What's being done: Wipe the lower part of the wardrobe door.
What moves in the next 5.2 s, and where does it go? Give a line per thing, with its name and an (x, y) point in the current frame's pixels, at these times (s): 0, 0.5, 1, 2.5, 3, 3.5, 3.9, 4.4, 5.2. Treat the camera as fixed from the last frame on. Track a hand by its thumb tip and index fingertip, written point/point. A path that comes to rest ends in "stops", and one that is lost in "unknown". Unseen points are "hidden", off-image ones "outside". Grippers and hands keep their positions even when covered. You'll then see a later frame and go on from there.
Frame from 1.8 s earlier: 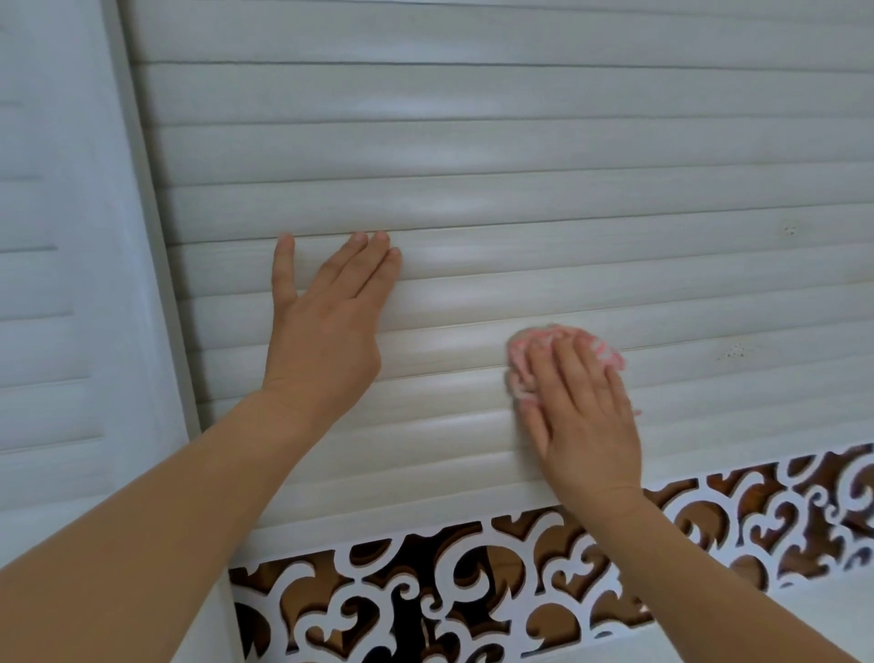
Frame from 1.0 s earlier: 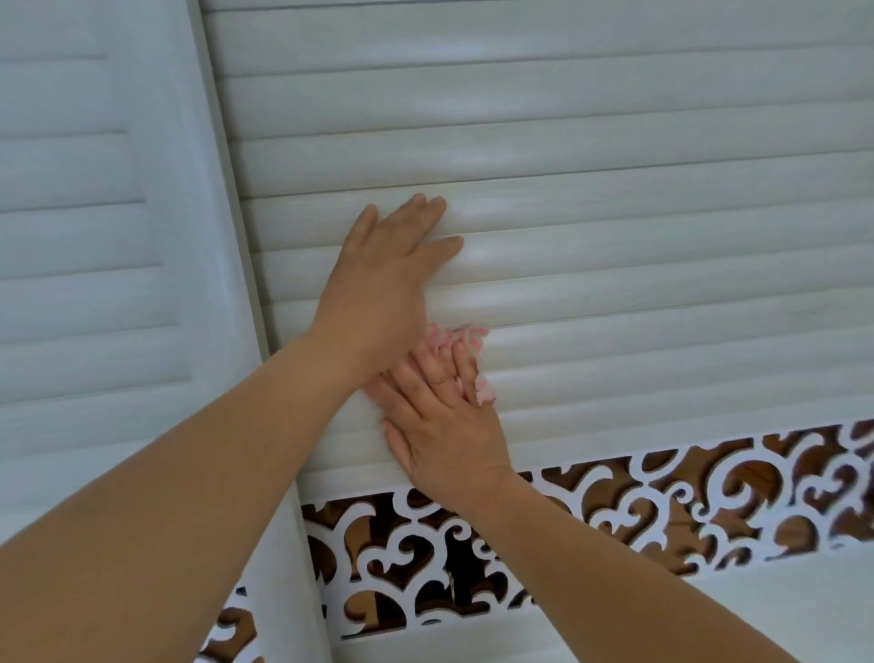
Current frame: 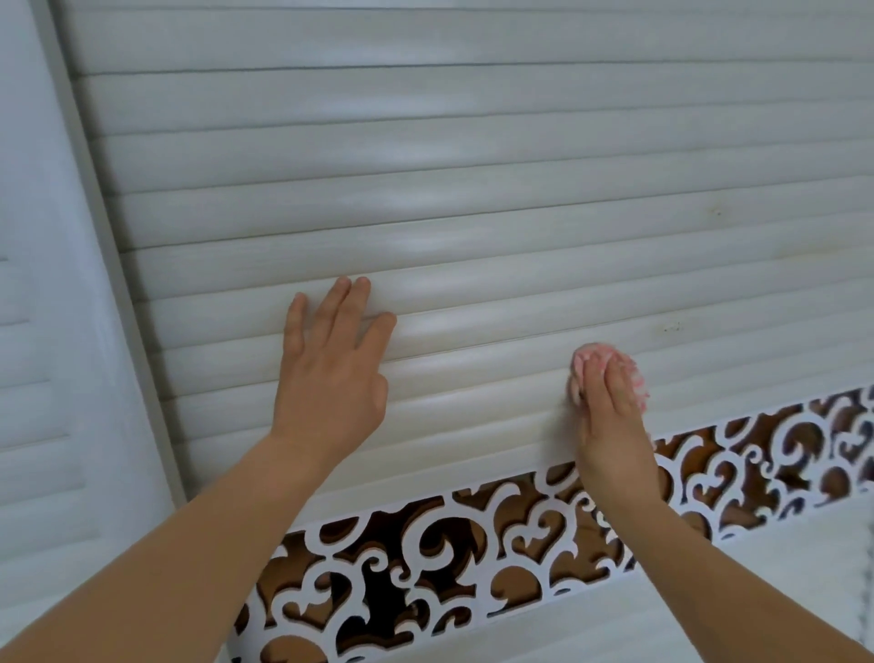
pink patterned cloth: (605, 369) (547, 361) (590, 336) (769, 304) (672, 309) (767, 276) (692, 273) (705, 245) (692, 234)
left hand: (360, 369)/(376, 321) (472, 373)/(494, 294) (561, 362)/(577, 266) (595, 375)/(607, 272) (596, 373)/(608, 269) (595, 374)/(610, 270) (604, 374)/(612, 253) (607, 347)/(634, 237) (604, 345)/(628, 238)
right hand: (591, 405)/(594, 352) (557, 394)/(554, 366) (595, 348)/(588, 331) (725, 335)/(715, 303) (652, 355)/(635, 325) (712, 291)/(721, 264) (660, 306)/(638, 287) (651, 279)/(650, 243) (640, 272)/(635, 247)

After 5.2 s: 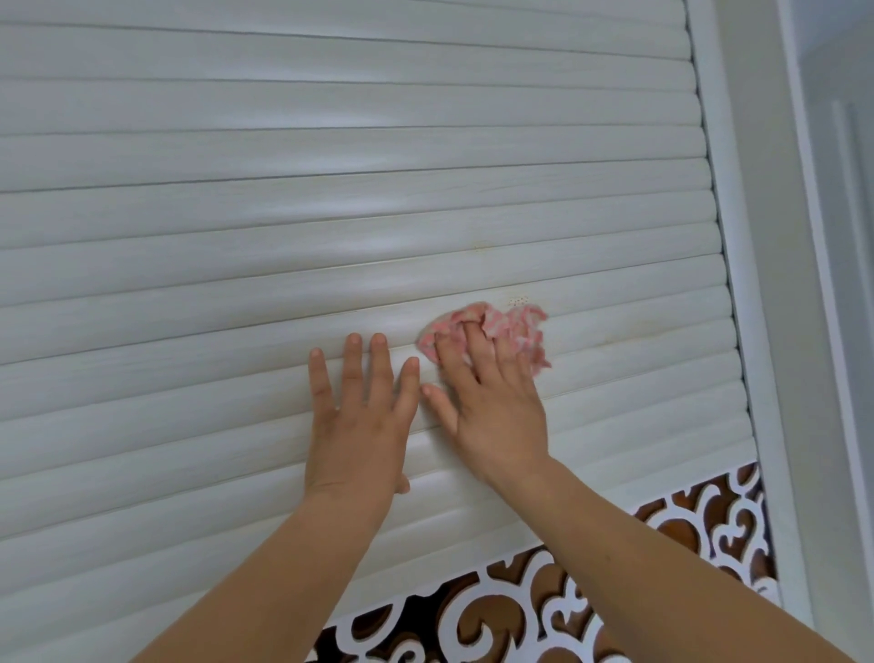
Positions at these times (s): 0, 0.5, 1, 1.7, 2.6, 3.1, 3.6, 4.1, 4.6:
pink patterned cloth: (488, 332) (598, 293) (495, 258) (529, 250) (536, 200) (646, 242) (659, 277) (606, 307) (682, 287)
left hand: (410, 458)/(410, 343) (411, 459)/(409, 344) (419, 454)/(417, 341) (416, 380)/(393, 293) (437, 297)/(437, 285) (494, 322)/(497, 296) (538, 359)/(517, 316) (537, 407)/(513, 316) (538, 406)/(514, 315)
right hand: (427, 378)/(443, 346) (549, 303)/(564, 270) (451, 297)/(448, 258) (489, 277)/(489, 241) (505, 237)/(496, 205) (602, 259)/(604, 228) (630, 309)/(618, 275) (595, 332)/(586, 318) (686, 292)/(678, 286)

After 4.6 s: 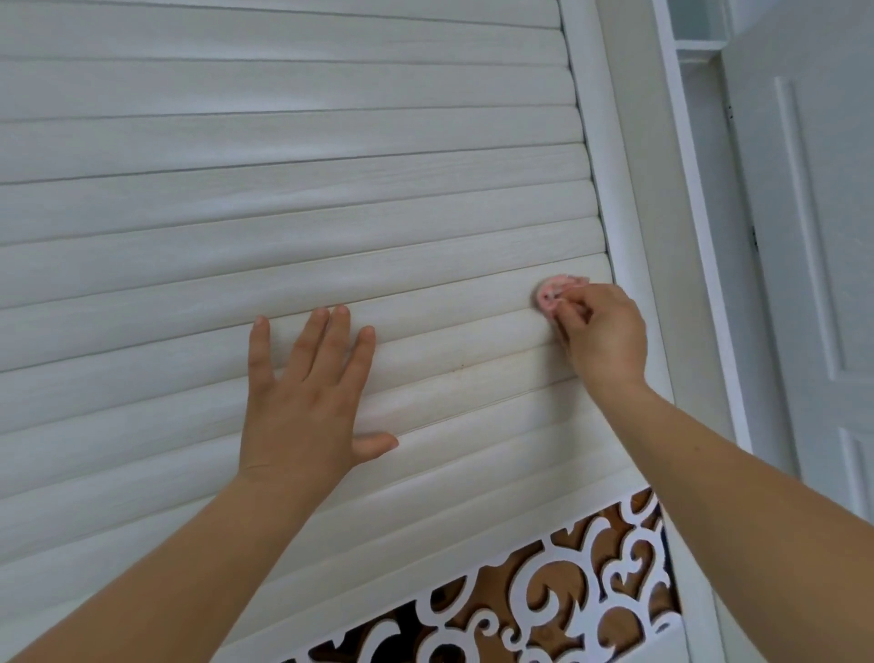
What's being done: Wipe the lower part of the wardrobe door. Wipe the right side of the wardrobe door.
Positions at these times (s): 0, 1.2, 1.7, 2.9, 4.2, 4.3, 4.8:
pink patterned cloth: (560, 294) (573, 346) (569, 349) (501, 422) (375, 638) outside outside
left hand: (379, 447)/(347, 340) (384, 465)/(347, 339) (386, 463)/(350, 336) (391, 454)/(361, 322) (311, 541)/(339, 472) (271, 585)/(311, 516) outside
right hand: (563, 300)/(558, 293) (564, 352)/(552, 338) (542, 379)/(534, 348) (490, 468)/(478, 434) (407, 633)/(363, 599) (407, 635)/(382, 601) outside

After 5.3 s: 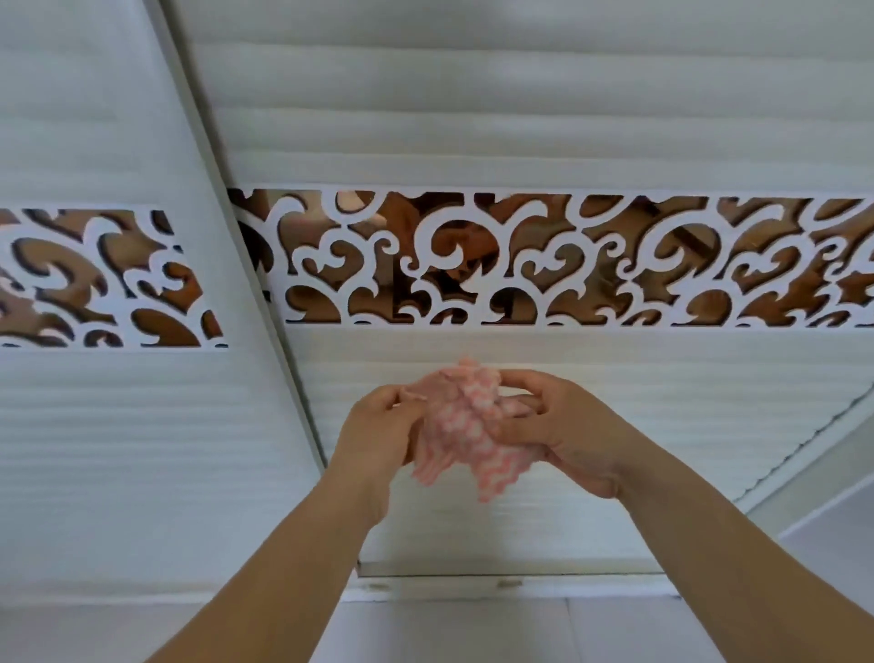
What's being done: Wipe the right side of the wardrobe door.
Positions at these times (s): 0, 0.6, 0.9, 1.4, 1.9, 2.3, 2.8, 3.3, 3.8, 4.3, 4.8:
pink patterned cloth: (467, 427) (480, 480) (496, 500) (470, 491) (472, 427) (506, 370) (421, 371) (534, 374) (420, 393) (452, 393) (479, 406)
left hand: (418, 408)/(430, 409) (448, 457)/(448, 451) (475, 464)/(478, 463) (464, 476)/(459, 451) (419, 422)/(418, 401) (354, 402)/(371, 366) (338, 398)/(352, 360) stops
right hand: (488, 435)/(476, 383) (483, 443)/(469, 456) (496, 485)/(486, 493) (460, 485)/(450, 458) (475, 418)/(478, 414) (527, 389)/(517, 371) (425, 398)/(411, 364) (530, 394)/(529, 363) (419, 406)/(409, 388) (440, 408)/(438, 382) (474, 417)/(468, 398)

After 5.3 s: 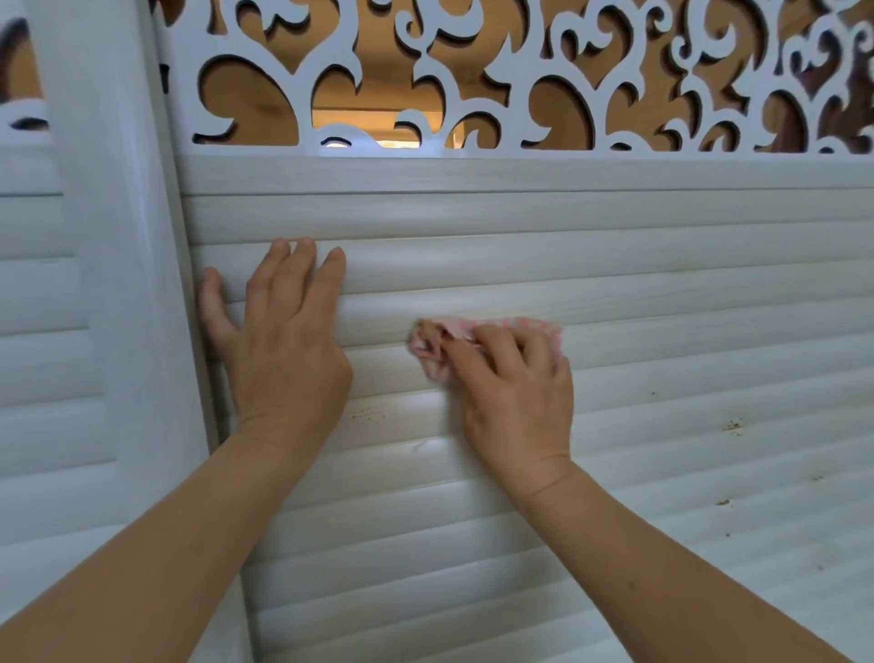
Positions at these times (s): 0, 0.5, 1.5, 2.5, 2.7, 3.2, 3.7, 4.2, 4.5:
pink patterned cloth: (478, 342) (479, 340) (407, 351) (492, 390) (476, 392) (472, 391) (408, 399) (337, 406) (348, 427)
left hand: (297, 329)/(323, 261) (299, 338)/(328, 264) (244, 309)/(282, 288) (247, 314)/(281, 280) (244, 310)/(284, 281) (242, 309)/(280, 283) (163, 372)/(233, 321) (185, 498)/(194, 404) (193, 517)/(179, 420)
right hand: (475, 370)/(452, 336) (465, 370)/(449, 339) (402, 382)/(385, 351) (474, 416)/(473, 388) (455, 416)/(459, 393) (460, 411)/(464, 394) (404, 426)/(396, 398) (323, 445)/(283, 416) (350, 460)/(317, 436)

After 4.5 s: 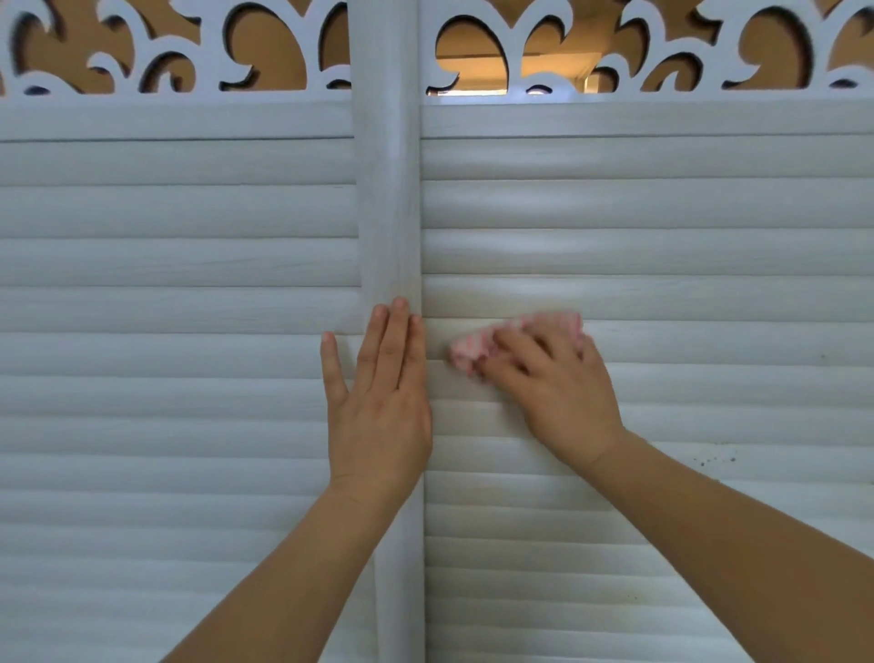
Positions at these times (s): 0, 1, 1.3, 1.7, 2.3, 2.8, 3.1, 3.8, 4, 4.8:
pink patterned cloth: (513, 340) (613, 369) (642, 373) (550, 371) (613, 337) (734, 335) (856, 336) (845, 375) (849, 376) outside
left hand: (402, 384)/(403, 312) (420, 404)/(444, 331) (439, 395)/(458, 335) (448, 390)/(463, 329) (511, 377)/(531, 317) (643, 352)/(678, 296) (639, 368)/(669, 317) (619, 370)/(660, 325) (666, 369)/(656, 333) (775, 379)/(771, 324)
right hand: (514, 366)/(486, 345) (622, 403)/(601, 367) (638, 405)/(625, 367) (544, 405)/(517, 369) (601, 379)/(567, 336) (701, 383)/(662, 344) (845, 396)/(817, 335) (858, 427)/(806, 375) (838, 424)/(801, 371) outside/(851, 372)

